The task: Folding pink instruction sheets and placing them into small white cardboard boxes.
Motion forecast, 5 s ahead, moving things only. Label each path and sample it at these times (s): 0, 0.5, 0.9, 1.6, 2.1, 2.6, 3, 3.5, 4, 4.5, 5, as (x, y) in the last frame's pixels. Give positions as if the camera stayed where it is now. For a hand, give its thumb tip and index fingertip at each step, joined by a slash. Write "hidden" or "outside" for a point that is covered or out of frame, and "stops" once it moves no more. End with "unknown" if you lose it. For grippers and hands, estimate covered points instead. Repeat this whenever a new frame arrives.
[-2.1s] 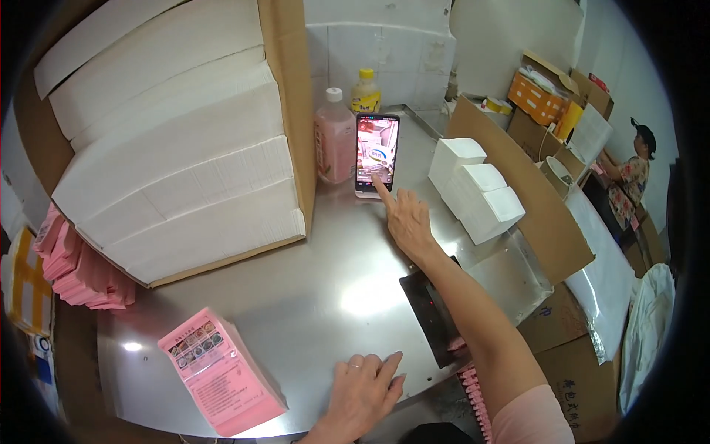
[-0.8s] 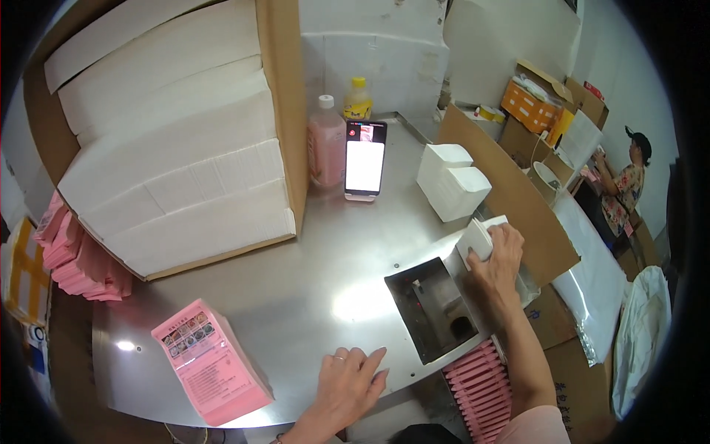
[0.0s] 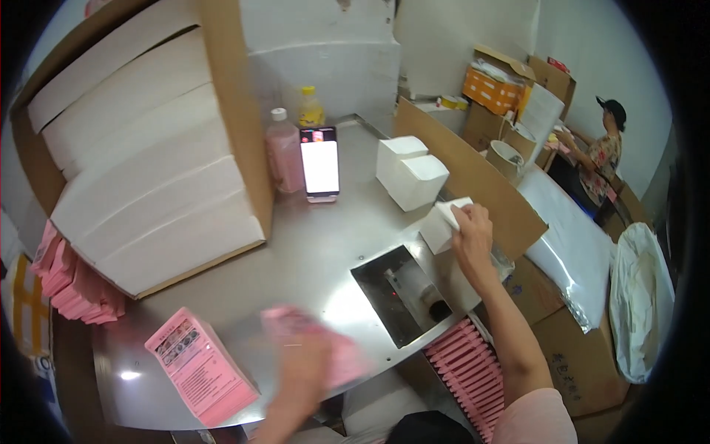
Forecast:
pink printed sheet: (314, 345) (342, 314) (332, 328) (342, 336) (378, 297) (357, 299) hidden hidden hidden hidden hidden
pink printed sheet: (195, 362) (195, 362) (195, 362) (195, 362) (195, 362) (195, 362) (195, 362) (192, 363) (190, 353) (321, 342) (323, 337)
left hand: (316, 362)/(315, 358) (357, 353)/(324, 313) (353, 350)/(330, 328) (351, 366)/(338, 331) (350, 397)/(355, 368) outside outside (238, 387)/(210, 354) (203, 373)/(200, 370) (328, 352)/(320, 351) (330, 348)/(320, 348)
right hand: (450, 229)/(447, 211) (338, 338)/(329, 328) (438, 229)/(442, 219) (382, 341)/(370, 329) (393, 306)/(395, 302) (437, 238)/(442, 219) (439, 233)/(442, 219) (437, 232)/(440, 222) (440, 226)/(441, 226) stops

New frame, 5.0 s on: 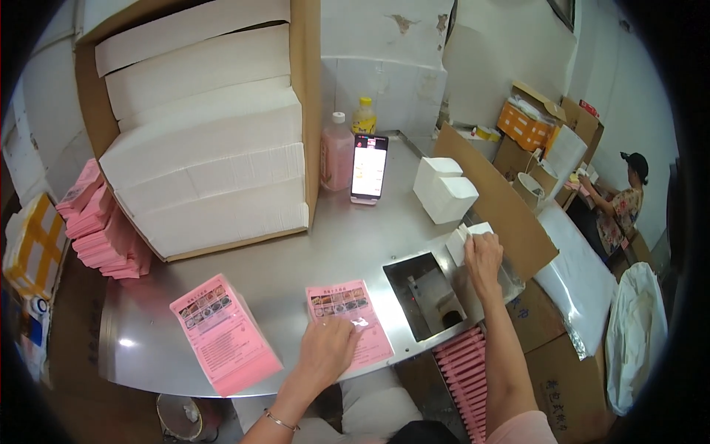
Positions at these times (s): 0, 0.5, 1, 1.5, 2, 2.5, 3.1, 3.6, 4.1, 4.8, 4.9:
pink printed sheet: (349, 325) (349, 327) (351, 327) (377, 321) (362, 316) (376, 317) (379, 325) (410, 295) (428, 299) hidden hidden
small folded white tissue bundle: hidden hidden (465, 237) (363, 352) (361, 327) hidden hidden hidden hidden hidden hidden
left hand: (357, 334)/(349, 333) (356, 339)/(348, 339) (356, 339)/(348, 338) (369, 363)/(356, 324) (376, 345)/(359, 312) (379, 344)/(359, 322) (368, 357)/(363, 320) (374, 356)/(373, 325) (378, 359)/(378, 337) unknown
right hand: (469, 240)/(471, 244) (469, 240)/(472, 244) (468, 245)/(471, 244) (382, 361)/(367, 349) (449, 262)/(454, 246) (466, 248)/(467, 249) (395, 347)/(387, 332) (408, 304)/(406, 300) (398, 227)/(380, 204) (392, 220)/(374, 203) (392, 220)/(374, 202)

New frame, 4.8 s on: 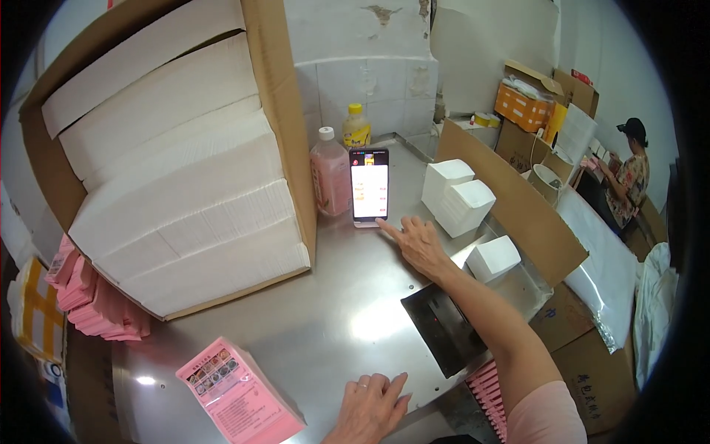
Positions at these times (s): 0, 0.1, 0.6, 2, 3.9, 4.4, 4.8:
pink printed sheet: (230, 392) (230, 392) (230, 392) (230, 392) (391, 340) (363, 363) (381, 359)
right hand: (403, 237)/(381, 220) (403, 236)/(381, 220) (402, 235)/(378, 219) (412, 210)/(380, 185) (386, 364)/(376, 348) (484, 265)/(488, 266) (495, 267)/(492, 252)

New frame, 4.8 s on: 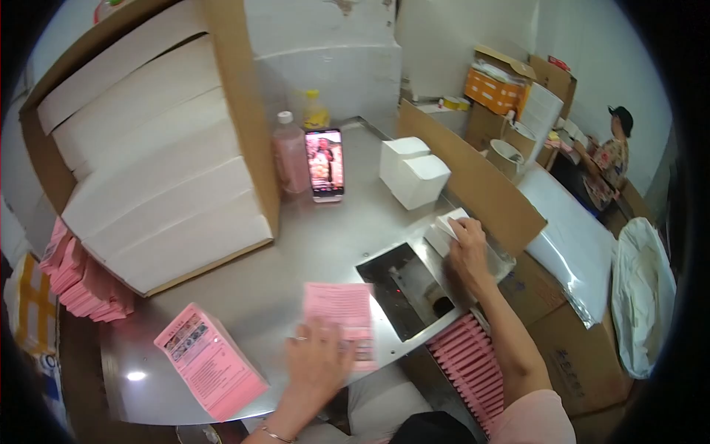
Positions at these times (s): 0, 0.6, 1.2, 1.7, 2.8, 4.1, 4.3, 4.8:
pink printed sheet: (339, 325) (381, 297) (424, 293) hidden hidden hidden hidden hidden
pink printed sheet: (204, 357) (204, 357) (199, 349) (352, 329) (357, 323) (409, 289) (409, 289) hidden
pink printed sheet: hidden hidden hidden (204, 357) (204, 357) (199, 357) (272, 331) (274, 326)
left hand: (354, 350)/(336, 328) (328, 374)/(332, 334) (197, 370)/(193, 358) (364, 367)/(352, 330) (365, 351)/(352, 331) (203, 372)/(202, 362) (263, 351)/(264, 342) (282, 344)/(280, 337)
right hand: (451, 239)/(447, 225) (376, 304)/(375, 292) (444, 239)/(446, 238) (391, 330)/(379, 316) (451, 245)/(447, 232) (444, 243)/(449, 245) stops

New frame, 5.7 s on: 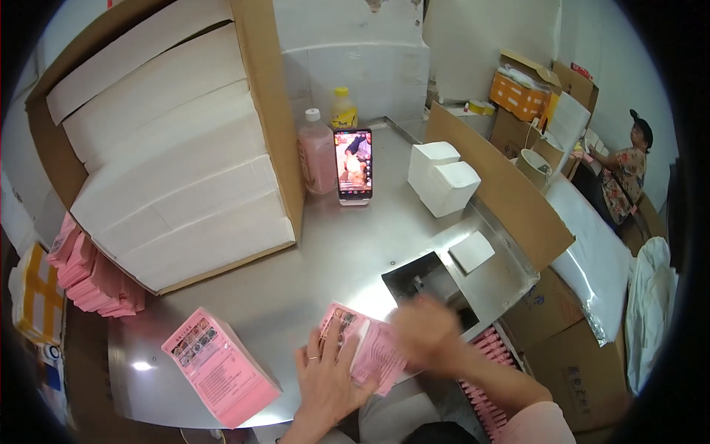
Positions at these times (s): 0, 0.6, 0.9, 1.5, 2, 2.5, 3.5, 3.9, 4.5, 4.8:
white tissue stack: (472, 252) (489, 217) (467, 169) hidden hidden hidden hidden hidden hidden hidden
white tissue stack: (451, 188) (451, 188) (451, 188) (451, 188) (451, 188) (451, 188) (447, 193) (460, 216) (475, 234) (475, 234)
white tissue stack: (429, 162) (429, 162) (429, 162) (429, 162) (429, 162) (429, 162) (429, 169) (438, 200) (450, 206) (460, 200)
pink printed sheet: (364, 347) (374, 340) (373, 343) (369, 343) (366, 340) (362, 335) (441, 294) (441, 294) hidden hidden
left hand: (374, 370)/(354, 334) (383, 365)/(360, 346) (377, 363)/(360, 347) (374, 366)/(356, 344) (372, 360)/(353, 342) (365, 377)/(359, 339) (383, 373)/(378, 352) (384, 373)/(381, 347) (319, 388)/(313, 371) (251, 372)/(226, 347)
right hand: (405, 325)/(402, 310) (494, 224)/(496, 228) (463, 175)/(463, 168) (446, 185)/(445, 179) (448, 182)/(450, 186) (391, 371)/(378, 358) (425, 138)/(424, 136) (427, 176)/(437, 187) (464, 187)/(462, 187) (480, 232)/(483, 227)

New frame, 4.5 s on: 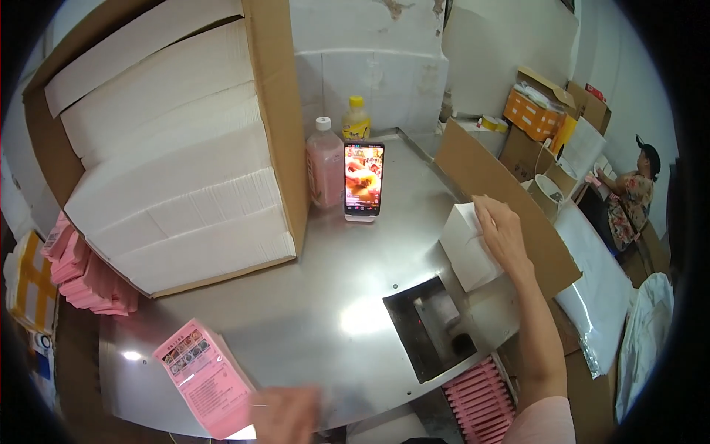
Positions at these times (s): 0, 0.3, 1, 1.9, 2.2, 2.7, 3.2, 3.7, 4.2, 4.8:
pink printed sheet: (205, 374) (205, 360) (259, 352) (350, 360) (350, 364) (379, 371) (398, 335) (447, 327) hidden hidden
pink printed sheet: hidden hidden (198, 377) (198, 377) (198, 377) (198, 377) (198, 377) (207, 363) (319, 368) (373, 366)
small folded white tissue bundle: hidden hidden (483, 246) (351, 357) (353, 368) hidden hidden hidden hidden hidden
left hand: (313, 408)/(308, 392) (243, 383)/(219, 356) (260, 373)/(261, 370) (367, 382)/(353, 351) (374, 384)/(358, 359) (378, 397)/(369, 372) (346, 403)/(347, 364) (204, 382)/(200, 372) (331, 378)/(324, 369) (380, 394)/(363, 348)
right hand: (477, 213)/(474, 211) (488, 259)/(491, 253) (486, 253)/(488, 250) (465, 286)/(469, 270) (482, 260)/(484, 256) (471, 293)/(469, 272) (397, 340)/(396, 326) (480, 267)/(483, 262) (485, 263)/(485, 260) (377, 374)/(367, 360)

